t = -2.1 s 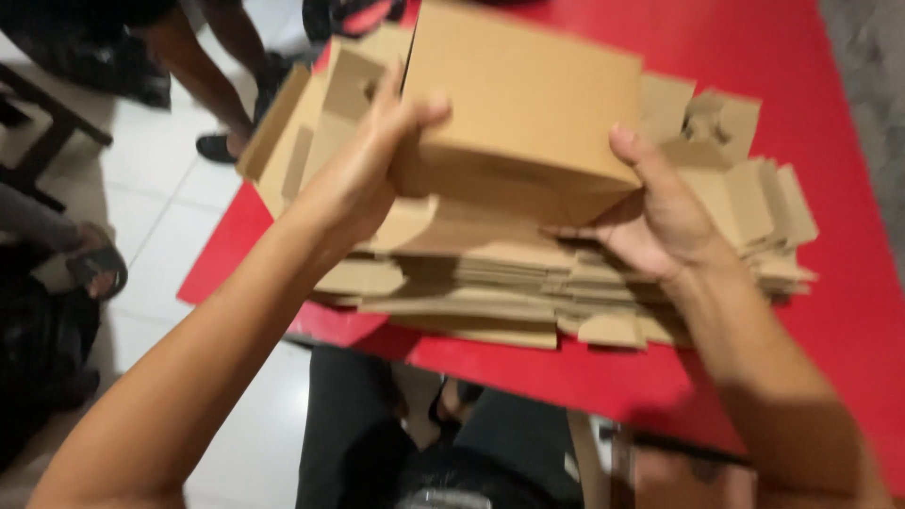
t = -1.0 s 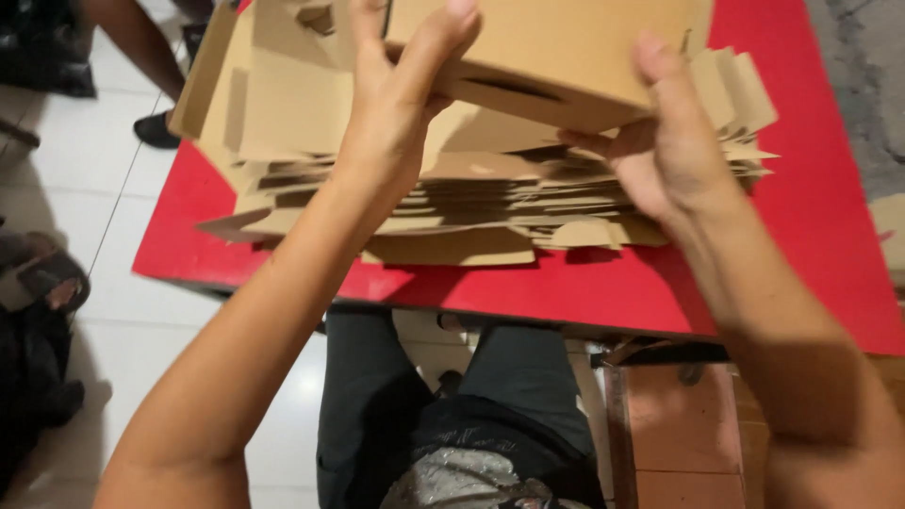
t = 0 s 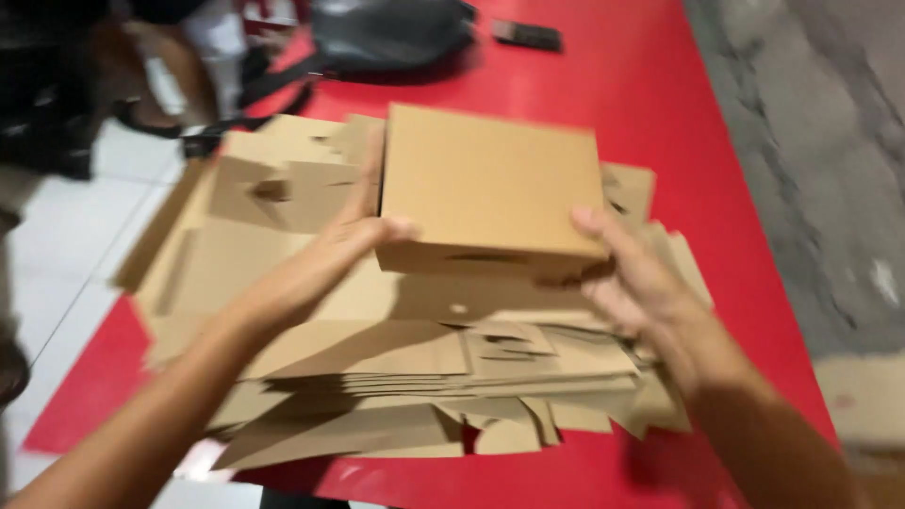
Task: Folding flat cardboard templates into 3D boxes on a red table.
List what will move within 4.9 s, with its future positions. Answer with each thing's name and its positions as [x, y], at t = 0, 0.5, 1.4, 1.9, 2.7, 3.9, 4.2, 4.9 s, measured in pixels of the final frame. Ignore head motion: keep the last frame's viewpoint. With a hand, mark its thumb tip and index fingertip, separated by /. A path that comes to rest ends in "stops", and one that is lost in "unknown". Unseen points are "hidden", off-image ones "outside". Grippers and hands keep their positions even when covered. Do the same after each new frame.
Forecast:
assembled brown cardboard box: [489, 191] [736, 160] [695, 144] [694, 147] [698, 164] [684, 162] [702, 153] [660, 130]
left hand: [410, 229]/[382, 130] [422, 366]/[428, 319] [411, 398]/[423, 356] [428, 375]/[450, 334] [663, 135]/[641, 153] [670, 160]/[640, 123] [681, 155]/[647, 116] [438, 215]/[436, 204]
right hand: [589, 209]/[561, 195] [768, 160]/[748, 175] [743, 129]/[769, 94] [671, 151]/[663, 120] [746, 170]/[751, 152] [683, 137]/[693, 118] [695, 173]/[707, 138] [646, 189]/[638, 185]

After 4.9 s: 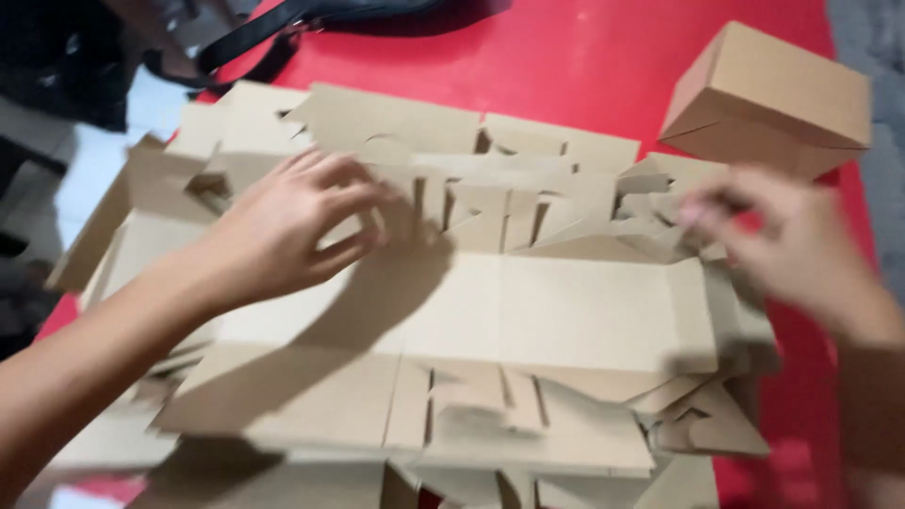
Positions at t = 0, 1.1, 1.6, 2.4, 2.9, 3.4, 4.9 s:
die-cut cardboard box template: [424, 304] [388, 332] [388, 338] [391, 333] [439, 283] [403, 297] [351, 361]
left hand: [387, 240]/[391, 221] [381, 448]/[385, 374] [416, 424]/[444, 377] [406, 421]/[447, 381] [7, 314]/[36, 278] [114, 354]/[158, 307] [150, 349]/[138, 371]
right hand: [700, 206]/[690, 198] [628, 274]/[646, 286] [643, 254]/[654, 273] [494, 306]/[532, 287] [561, 291]/[559, 300] [556, 285]/[551, 281] [412, 479]/[411, 414]

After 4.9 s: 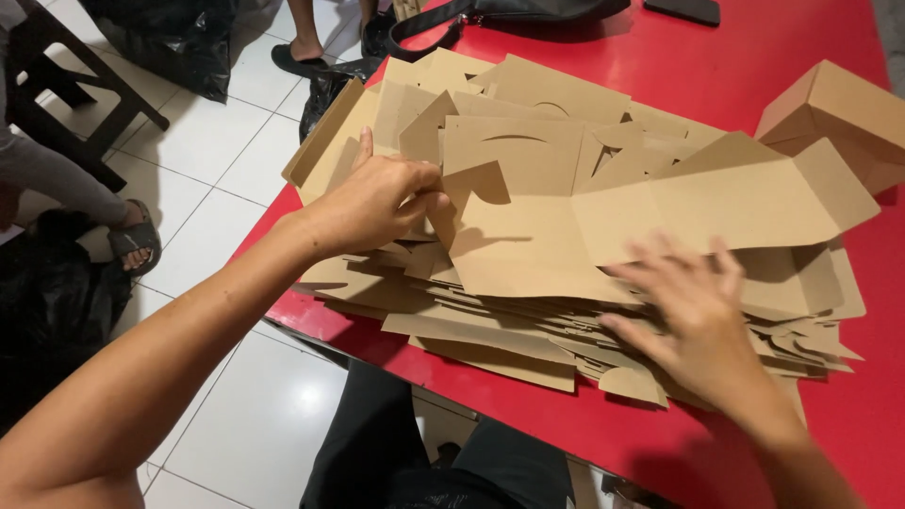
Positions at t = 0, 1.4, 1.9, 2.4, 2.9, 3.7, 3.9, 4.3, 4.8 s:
die-cut cardboard box template: [580, 229] [590, 215] [585, 220] [581, 207] [579, 209] [573, 209] [571, 206] [570, 208] [588, 221]
left hand: [438, 200]/[422, 217] [404, 184]/[404, 200] [410, 209]/[416, 206] [446, 204]/[435, 200] [439, 196]/[422, 206] [446, 201]/[432, 208] [440, 207]/[427, 214] [444, 209]/[433, 214] [440, 213]/[440, 220]
right hand: [612, 321]/[620, 271] [594, 210]/[586, 198] [583, 216]/[569, 210] [565, 230]/[550, 228] [566, 239]/[556, 238] [537, 239]/[529, 239] [538, 237]/[539, 243] [527, 236]/[529, 243] [482, 222]/[479, 211]

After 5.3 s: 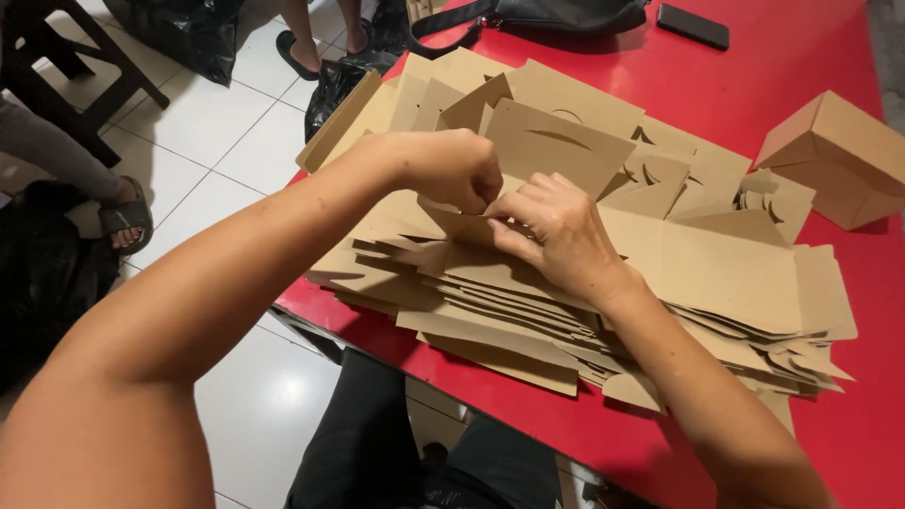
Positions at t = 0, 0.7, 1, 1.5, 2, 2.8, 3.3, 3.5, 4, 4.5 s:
die-cut cardboard box template: [605, 229] [617, 236] [619, 237] [621, 244] [622, 247] [623, 250] [623, 254] stops
left hand: [474, 209]/[481, 211] [470, 193]/[474, 195] [472, 196]/[476, 195] [500, 190]/[506, 200] [506, 193]/[514, 206] [499, 196]/[503, 204] [495, 192]/[499, 207] [481, 201]/[490, 211] [484, 212]/[490, 215] [478, 205]/[477, 214]
right hand: [485, 221]/[496, 220] [504, 217]/[513, 212] [508, 210]/[513, 205] [523, 204]/[523, 201] [526, 203]/[529, 204] [531, 209]/[531, 206] [527, 206]/[533, 202] [527, 210]/[533, 210] [507, 216]/[513, 211] [510, 216]/[521, 217]

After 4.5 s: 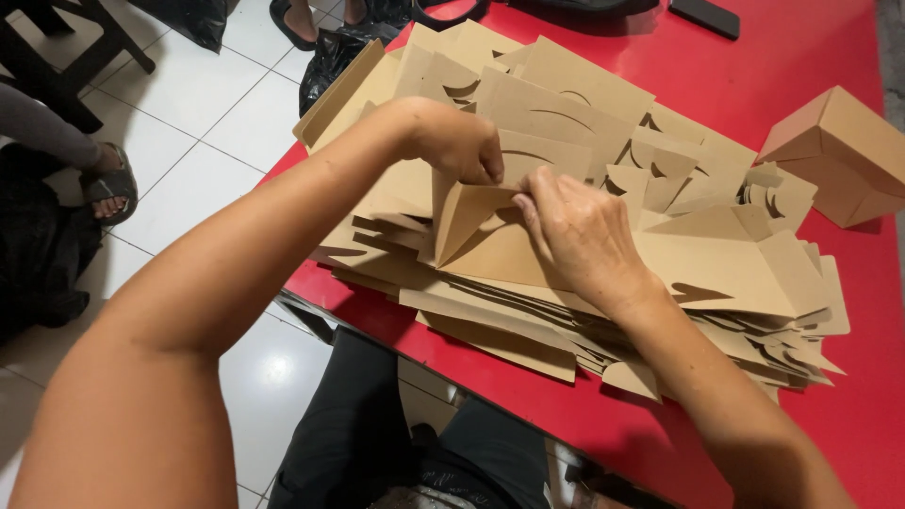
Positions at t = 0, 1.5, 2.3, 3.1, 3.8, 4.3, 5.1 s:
die-cut cardboard box template: [629, 247] [631, 237] [636, 219] [626, 200] [597, 207] [607, 205] [604, 200]
left hand: [484, 187]/[482, 196] [516, 197]/[516, 218] [526, 205]/[515, 225] [537, 199]/[531, 221] [500, 212]/[490, 215] [492, 184]/[479, 196] [519, 178]/[509, 185]
right hand: [518, 199]/[529, 201] [730, 318]/[735, 289] [651, 234]/[653, 235] [653, 251]/[659, 242] [573, 240]/[570, 232] [563, 237]/[558, 238] [562, 231]/[557, 227]

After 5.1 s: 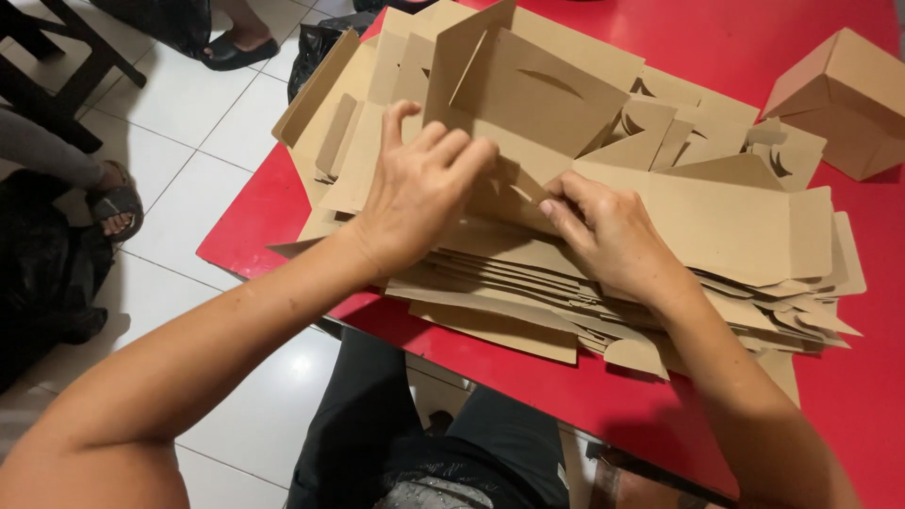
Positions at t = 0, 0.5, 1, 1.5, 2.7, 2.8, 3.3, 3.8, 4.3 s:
die-cut cardboard box template: [587, 173] [592, 177] [617, 195] [616, 194] [616, 182] [616, 185] [620, 191] [624, 191] [600, 190]
left hand: [495, 158]/[484, 166] [473, 137]/[501, 154] [509, 163]/[509, 171] [501, 202]/[517, 197] [502, 193]/[498, 190] [500, 193]/[499, 189] [462, 148]/[463, 136] [474, 188]/[455, 179] [503, 175]/[468, 173]
right hand: [548, 209]/[543, 206] [537, 207]/[526, 200] [515, 144]/[527, 151] [490, 156]/[497, 155] [484, 158]/[481, 153] [488, 159]/[489, 153] [512, 157]/[513, 147] [506, 178]/[505, 180] [634, 226]/[629, 200]

